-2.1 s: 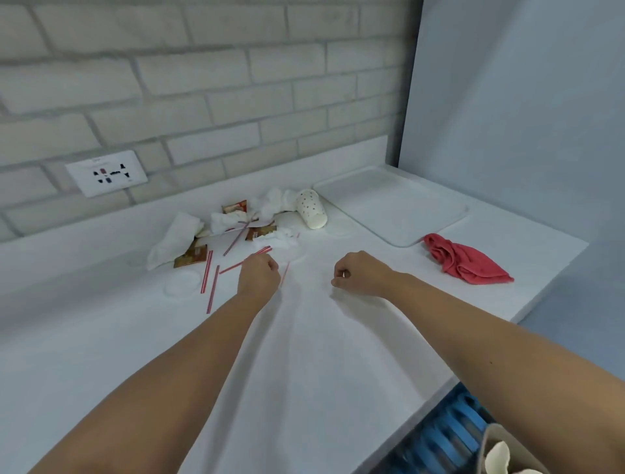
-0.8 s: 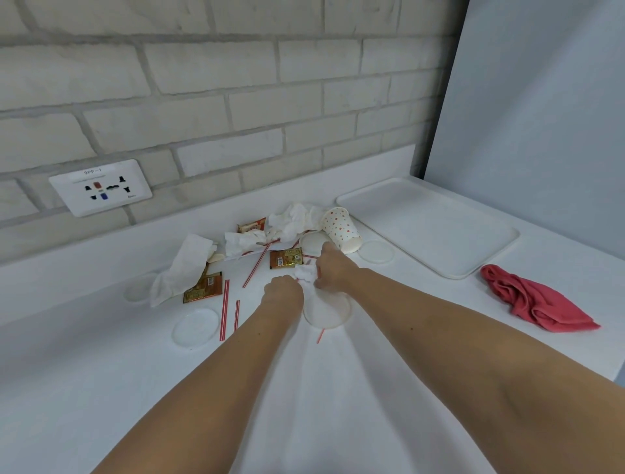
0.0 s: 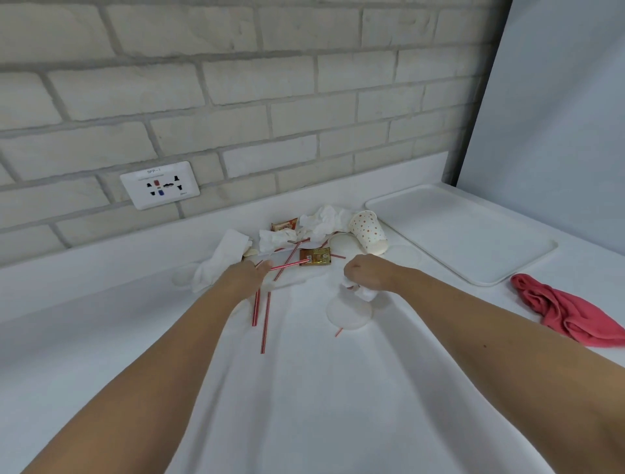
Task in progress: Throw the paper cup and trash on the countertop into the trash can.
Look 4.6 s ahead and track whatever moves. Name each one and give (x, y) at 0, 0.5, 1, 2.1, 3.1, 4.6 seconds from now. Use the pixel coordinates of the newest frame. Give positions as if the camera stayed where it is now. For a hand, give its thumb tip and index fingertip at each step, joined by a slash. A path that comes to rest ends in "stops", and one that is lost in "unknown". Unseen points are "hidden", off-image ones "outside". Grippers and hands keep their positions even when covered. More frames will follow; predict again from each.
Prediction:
small crumpled white tissue: (359, 289) (302, 290) (373, 313) outside outside outside
translucent plastic cup lid: (350, 311) (350, 311) (340, 309) outside outside outside
translucent plastic cup lid: (230, 314) (229, 315) (227, 317) (588, 432) hidden hidden
red striped straw: (278, 267) (271, 280) (218, 289) (588, 393) outside outside
left hand: (266, 259)/(255, 272) (263, 282)/(268, 294) (246, 317)/(213, 313) (566, 393)/(569, 407) outside outside
right hand: (349, 273)/(352, 282) (291, 270)/(295, 276) (346, 330)/(345, 293) outside outside outside

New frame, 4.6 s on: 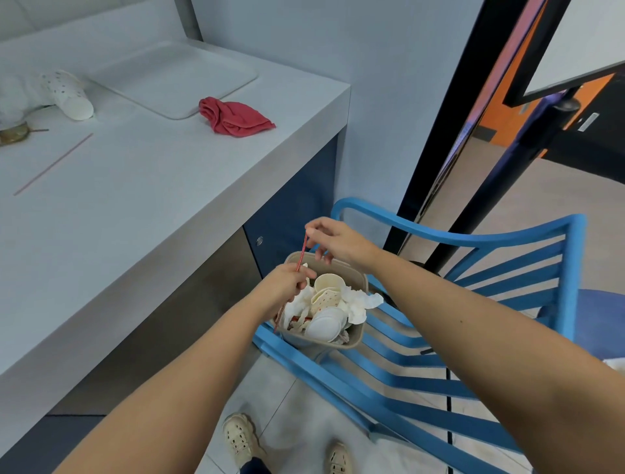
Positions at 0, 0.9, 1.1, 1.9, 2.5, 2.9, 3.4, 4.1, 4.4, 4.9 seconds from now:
small crumpled white tissue: (359, 304) (359, 304) (359, 304) (338, 314) (349, 315) stops
red striped straw: (301, 260) (329, 273) (366, 269) (369, 294) (370, 309) stops
thin pale red straw: (54, 164) (54, 164) (54, 164) (54, 164) (54, 164) (54, 164) (54, 164) (27, 168) outside (9, 163)
left hand: (301, 276)/(316, 280) (335, 259)/(336, 241) (331, 254)/(324, 230) (299, 254)/(295, 232) (282, 240)/(281, 218) (205, 173)/(213, 161) (37, 162)/(52, 160) outside outside outside
right hand: (308, 231)/(304, 233) (340, 231)/(336, 240) (367, 231)/(364, 241) (360, 313)/(353, 306) (346, 258)/(347, 255) (247, 184)/(254, 192) (124, 152)/(134, 163) (49, 155)/(48, 165) (17, 166)/(23, 168) outside

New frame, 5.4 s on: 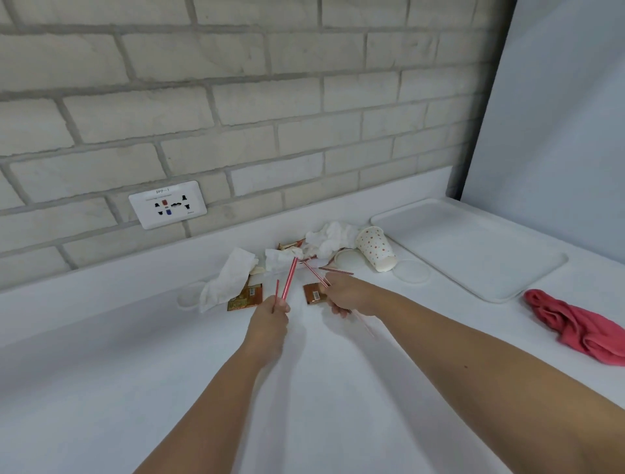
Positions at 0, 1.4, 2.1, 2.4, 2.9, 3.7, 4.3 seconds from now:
bunch of red straws: (286, 288) outside outside outside outside stops
thin pale red straw: (357, 315) outside outside outside hidden hidden hidden
red striped straw: (317, 276) outside outside hidden hidden hidden hidden
left hand: (278, 299)/(289, 311) outside outside outside outside (490, 380)/(478, 391) (279, 323)/(274, 321)
right hand: (327, 289)/(326, 295) outside outside outside outside (598, 443)/outside (373, 335)/(373, 326)

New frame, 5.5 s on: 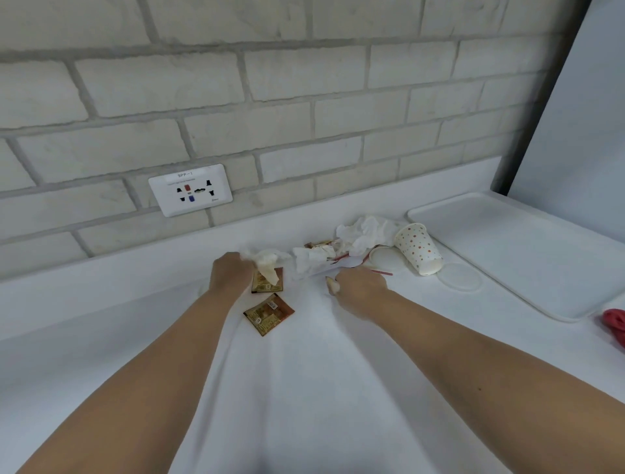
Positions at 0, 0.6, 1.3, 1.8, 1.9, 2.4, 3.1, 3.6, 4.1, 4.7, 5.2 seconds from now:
gold and orange sachet: (333, 285) (268, 302) (460, 295) outside outside outside outside outside outside outside hidden
gold and orange sachet: (269, 314) (265, 320) (462, 314) outside outside outside hidden hidden hidden hidden hidden
long white paper napkin: (259, 262) (238, 275) (434, 327) outside outside outside outside outside outside outside hidden
left hand: (241, 266)/(244, 270) (222, 270)/(231, 270) (451, 293)/(462, 296) outside outside outside outside outside outside outside (359, 336)/(353, 321)
right hand: (340, 287)/(341, 287) (263, 309)/(266, 299) (458, 296)/(459, 278) outside outside outside outside outside outside outside (467, 388)/(447, 358)

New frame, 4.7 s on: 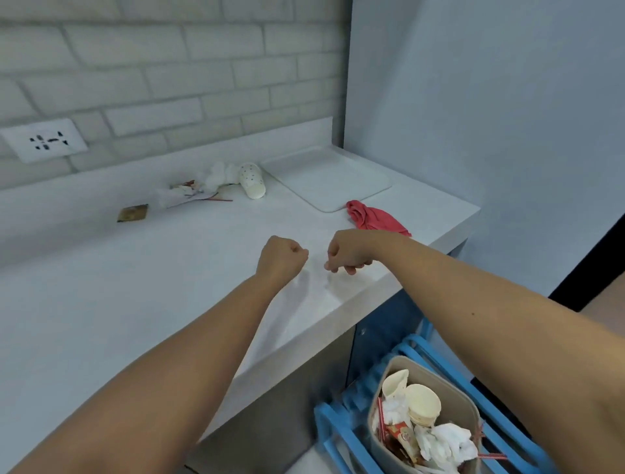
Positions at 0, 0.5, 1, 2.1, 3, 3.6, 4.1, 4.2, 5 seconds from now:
gold and brown sachet: (133, 213) (133, 213) (133, 213) (125, 217) (128, 215) (122, 217) (121, 215) (127, 211) (331, 219)
translucent plastic cup lid: (75, 217) (75, 217) hidden (88, 215) (111, 216) (109, 218) (108, 216) (117, 214) (324, 225)
white tissue bunched with straw and plastic spoon: (176, 195) (176, 195) (176, 195) (176, 195) (162, 192) (147, 193) (156, 174) (172, 178) (356, 206)
left hand: (303, 249)/(304, 259) (176, 224)/(178, 219) (97, 221)/(100, 220) (97, 215)/(82, 209) (123, 211)/(116, 204) (116, 214)/(111, 207) (116, 213)/(116, 208) (121, 209)/(121, 207) (318, 219)/(328, 207)
right hand: (327, 266)/(337, 272) (224, 233)/(225, 225) (173, 225)/(177, 226) (128, 203)/(127, 210) (175, 198)/(176, 196) (153, 199)/(160, 191) (158, 169)/(165, 178) (172, 165)/(176, 176) (363, 208)/(356, 204)

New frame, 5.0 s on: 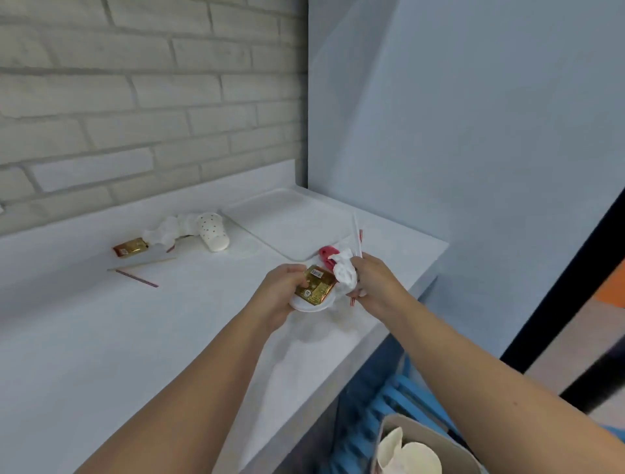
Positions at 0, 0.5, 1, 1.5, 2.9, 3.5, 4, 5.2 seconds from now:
gold and brown sachet: (316, 284) (429, 408) (392, 438) (407, 456) hidden hidden hidden hidden
translucent plastic cup lid: (311, 297) (417, 427) (382, 468) outside hidden hidden hidden hidden
white tissue bunched with straw and plastic spoon: (345, 271) (454, 414) outside outside outside outside hidden hidden
dark red straw: (137, 278) (137, 278) (137, 278) (137, 278) (137, 278) (137, 278) (137, 278) (149, 288)
left hand: (302, 286)/(313, 272) (420, 384)/(420, 392) (378, 428)/(379, 436) (386, 448)/(398, 452) (396, 431)/(399, 403) (309, 312)/(300, 294) (143, 290)/(155, 274) (147, 285)/(146, 281)
right hand: (350, 269)/(343, 267) (452, 409)/(445, 409) outside outside outside (326, 335)/(332, 336) (230, 297)/(237, 296) (233, 261)/(243, 248)

